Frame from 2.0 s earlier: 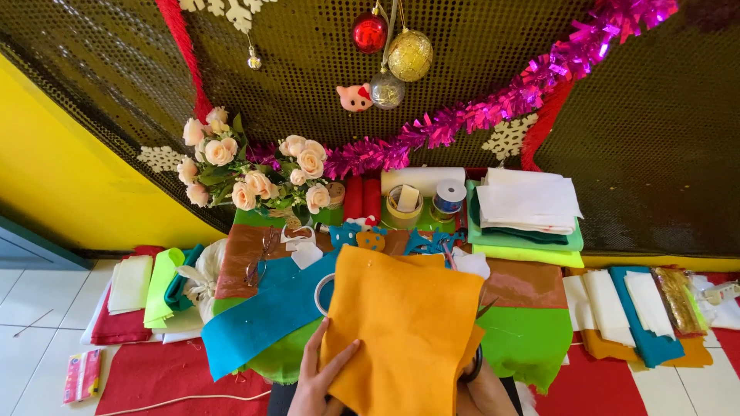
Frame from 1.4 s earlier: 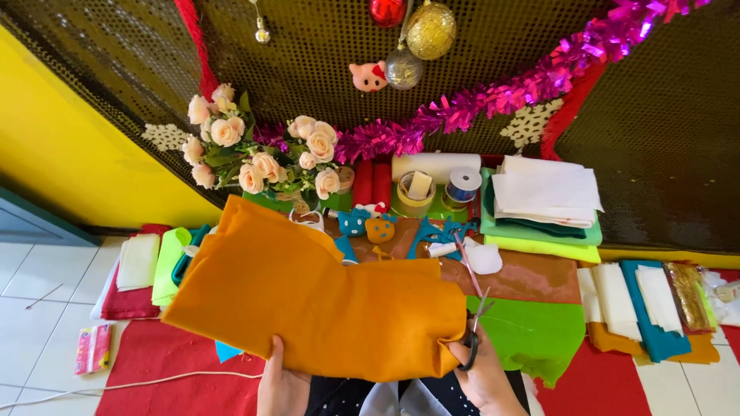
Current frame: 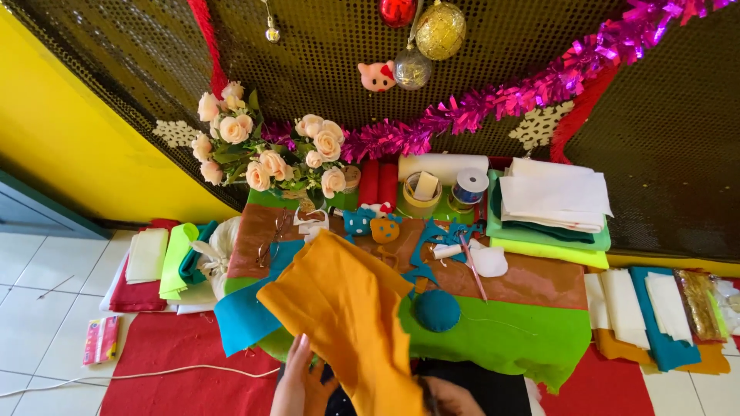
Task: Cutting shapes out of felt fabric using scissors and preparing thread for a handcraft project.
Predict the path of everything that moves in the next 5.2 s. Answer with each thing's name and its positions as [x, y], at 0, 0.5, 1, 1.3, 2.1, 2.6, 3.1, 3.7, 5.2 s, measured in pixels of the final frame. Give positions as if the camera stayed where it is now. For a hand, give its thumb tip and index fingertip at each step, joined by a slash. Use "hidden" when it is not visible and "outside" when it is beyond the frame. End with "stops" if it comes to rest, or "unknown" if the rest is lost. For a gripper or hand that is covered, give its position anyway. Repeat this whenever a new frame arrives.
large orange felt sheet: [347, 318] [325, 333] [319, 333] [318, 305] [352, 311] [367, 319] [366, 330] [367, 331] [370, 313]
black-handled scissors: [428, 399] [412, 403] [382, 410] [380, 356] [419, 336] [435, 334] [440, 337] [431, 343] [455, 335]
left hand: [303, 340]/[308, 330] [297, 345]/[313, 340] [296, 358]/[302, 345] [340, 382]/[334, 332] [347, 385]/[344, 380] [326, 373]/[325, 355] [320, 384]/[331, 361] [339, 366]/[332, 357] [355, 362]/[363, 314]

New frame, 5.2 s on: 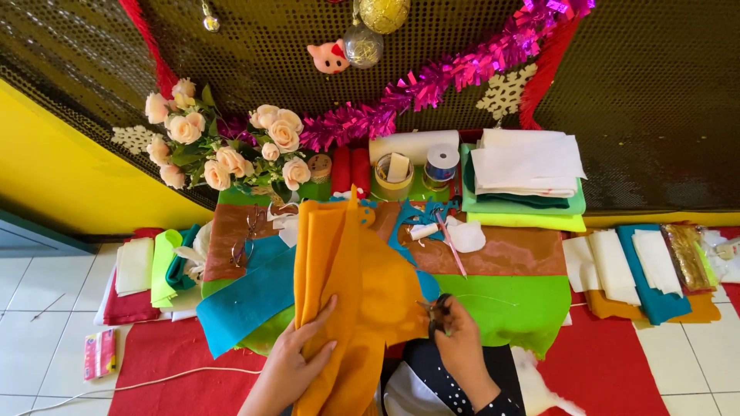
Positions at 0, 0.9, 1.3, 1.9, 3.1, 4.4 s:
large orange felt sheet: [347, 300] [372, 285] [375, 273] [321, 256] [301, 267] [298, 265]
black-handled scissors: [436, 313] [445, 281] [461, 297] [415, 374] [404, 363] [405, 361]
left hand: [331, 350]/[335, 302] [359, 307]/[357, 264] [360, 314]/[364, 269] [319, 349]/[303, 297] [307, 374]/[288, 322] [310, 374]/[287, 324]
right hand: [431, 328]/[435, 307] [441, 291]/[447, 277] [450, 305]/[460, 288] [417, 396]/[407, 394] [395, 392]/[373, 363] [394, 392]/[396, 387]

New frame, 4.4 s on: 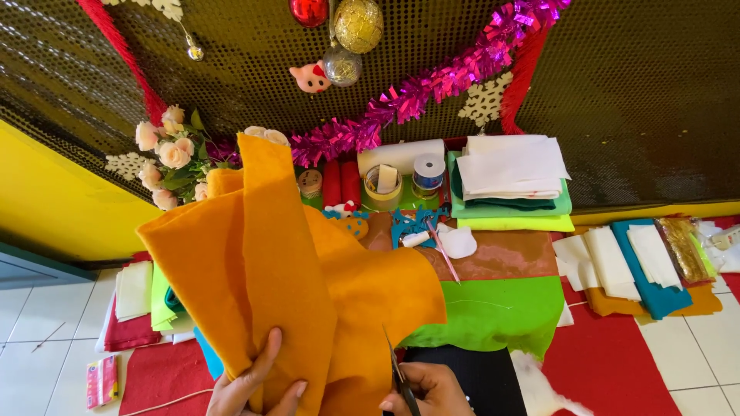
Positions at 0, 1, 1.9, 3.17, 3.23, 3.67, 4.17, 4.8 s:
large orange felt sheet: [289, 283] [296, 294] [295, 295] [299, 303] [299, 303] [301, 302] [283, 285] [286, 295]
black-handled scissors: [399, 373] [399, 370] [399, 368] [400, 367] [400, 367] [400, 366] [391, 386] hidden
left hand: [303, 391]/[279, 342] [308, 400]/[288, 353] [305, 398]/[287, 351] [309, 412]/[290, 360] [309, 412]/[290, 360] [310, 414]/[293, 363] [290, 395]/[273, 346] [200, 388]/[243, 307]
right hand: [389, 405]/[391, 401] [388, 394]/[369, 376] [384, 390]/[376, 377] [388, 393]/[372, 373] [388, 393]/[372, 373] [387, 392]/[373, 370] [383, 408]/[359, 389] unknown

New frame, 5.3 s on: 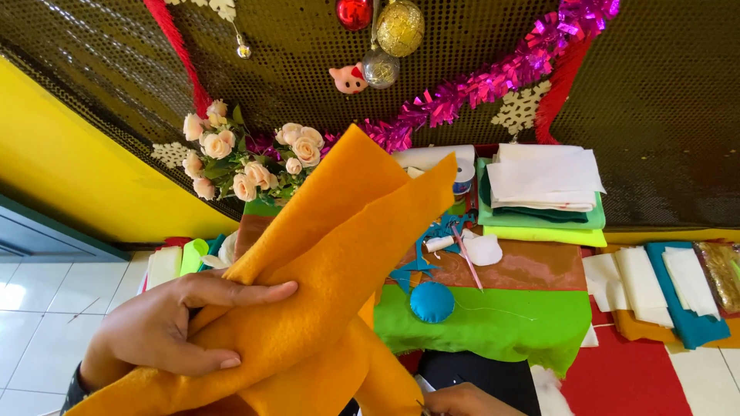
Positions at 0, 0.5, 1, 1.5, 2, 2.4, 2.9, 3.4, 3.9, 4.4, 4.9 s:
large orange felt sheet: [324, 289] [302, 271] [337, 281] [363, 274] [341, 279] stops
black-handled scissors: hidden [426, 395] [468, 305] [423, 313] [423, 312] [424, 320] [431, 368] [420, 357] [413, 351] stops
left hand: [232, 361]/[287, 297] [223, 338]/[267, 271] [301, 298]/[360, 254] [326, 263]/[361, 219] [368, 372]/[380, 377] [369, 347]/[356, 333] [377, 348]/[376, 333] [377, 348]/[373, 334] [373, 350]/[370, 332] [372, 349]/[367, 327] [371, 350]/[367, 326]

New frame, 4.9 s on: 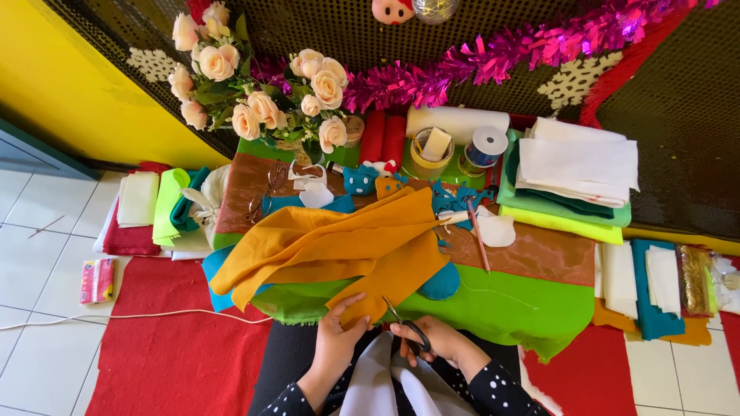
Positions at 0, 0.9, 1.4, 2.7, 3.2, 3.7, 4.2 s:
large orange felt sheet: [341, 247] [339, 245] [339, 245] [342, 241] [342, 241] [361, 240] [360, 238]
black-handled scissors: [407, 328] [397, 318] [395, 314] [396, 319] [505, 324] [532, 287] [523, 287]
small orange felt square: hidden hidden hidden [355, 308] [439, 289] [443, 280] [443, 280]
left hand: [366, 323]/[364, 297] [362, 325]/[363, 297] [362, 327]/[363, 298] [360, 327]/[361, 304] [436, 312]/[440, 272] [296, 218]/[302, 208] [323, 227]/[327, 214]
right hand: [391, 323]/[405, 357] [382, 315]/[399, 346] [381, 314]/[397, 342] [387, 333]/[401, 350] [485, 332]/[490, 329] [526, 307]/[545, 295] [524, 304]/[532, 295]

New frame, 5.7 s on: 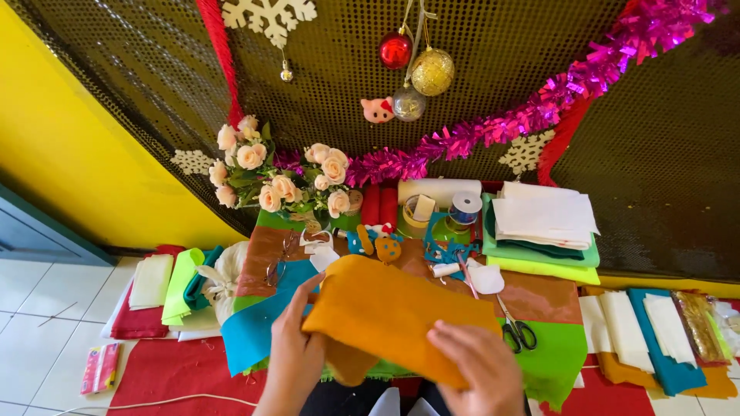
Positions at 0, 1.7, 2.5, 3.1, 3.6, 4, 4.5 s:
large orange felt sheet: [393, 318] [534, 196] stops
small orange felt square: [440, 327] [440, 327] [433, 327] [428, 325] [409, 359] [400, 400] hidden
round blue felt cushion: [434, 293] [434, 293] [444, 306] [451, 316] [437, 344] [444, 380] [408, 381]
left hand: [314, 335]/[324, 278] [385, 375]/[388, 371] [392, 387]/[390, 376] [377, 385]/[375, 375] [407, 375]/[398, 323] [404, 382]/[403, 370] [384, 382]/[391, 391]
right hand: [433, 373]/[431, 334] [458, 315]/[474, 297] [444, 330]/[456, 332] [434, 335]/[448, 334] [419, 372]/[429, 364] [446, 390]/[454, 391] [419, 378]/[419, 362]

